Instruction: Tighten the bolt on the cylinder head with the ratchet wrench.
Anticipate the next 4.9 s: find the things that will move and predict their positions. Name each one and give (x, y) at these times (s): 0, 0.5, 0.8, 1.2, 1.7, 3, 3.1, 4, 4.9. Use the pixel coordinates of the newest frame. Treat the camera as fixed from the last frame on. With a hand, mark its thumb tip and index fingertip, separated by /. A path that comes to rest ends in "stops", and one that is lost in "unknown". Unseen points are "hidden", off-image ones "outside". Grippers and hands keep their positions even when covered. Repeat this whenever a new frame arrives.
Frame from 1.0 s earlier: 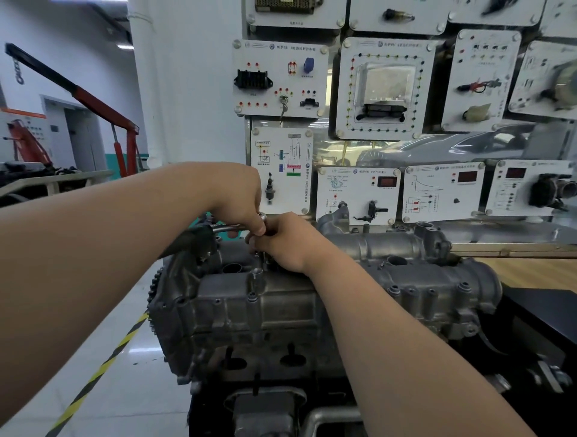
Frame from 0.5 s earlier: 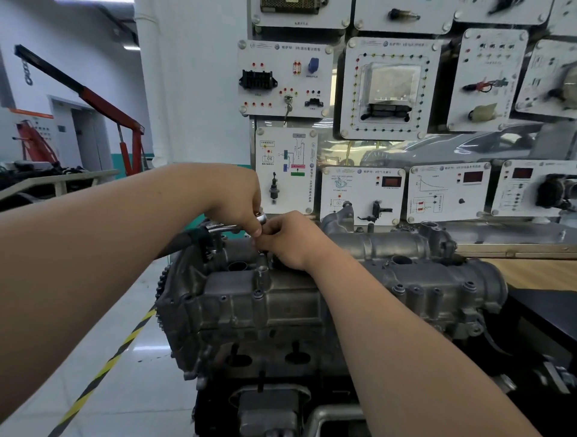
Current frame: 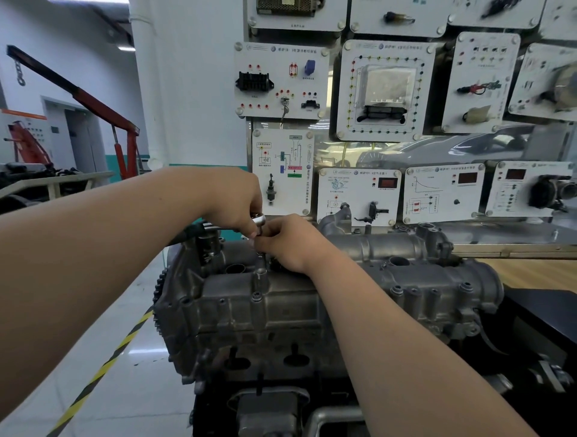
ratchet wrench with dark green handle: (206, 228) (213, 230) (217, 234) (241, 224) (421, 401) outside outside hidden hidden
small chrome socket: (264, 258) (265, 232) (264, 231) (328, 259) (464, 317) hidden hidden hidden hidden
left hand: (259, 232)/(253, 222) (260, 231)/(251, 221) (260, 230)/(257, 220) (305, 162)/(291, 185) (463, 306)/(485, 325) unknown
right hand: (249, 241)/(260, 253) (250, 239)/(262, 250) (248, 238)/(263, 250) (280, 191)/(277, 201) (438, 316)/(457, 316) unknown

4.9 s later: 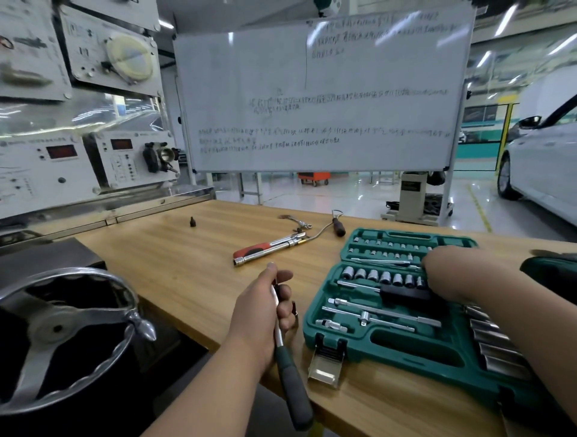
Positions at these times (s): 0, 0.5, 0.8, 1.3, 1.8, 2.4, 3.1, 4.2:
ratchet wrench with dark green handle: (280, 350) (276, 360) (274, 353) (270, 345) (257, 301) (291, 288) (356, 235) (342, 236)
left hand: (278, 263)/(294, 276) (276, 264)/(296, 282) (272, 268)/(282, 289) (270, 263)/(288, 276) (285, 296)/(283, 289) (345, 243)/(341, 250) (366, 239)/(360, 239) (312, 203)/(319, 205)
right hand: (441, 276)/(429, 276) (260, 285)/(266, 263) (265, 265)/(275, 269) (409, 230)/(423, 246) (426, 245)/(441, 254) (420, 252)/(463, 251) (405, 252)/(426, 246) (341, 246)/(333, 250)

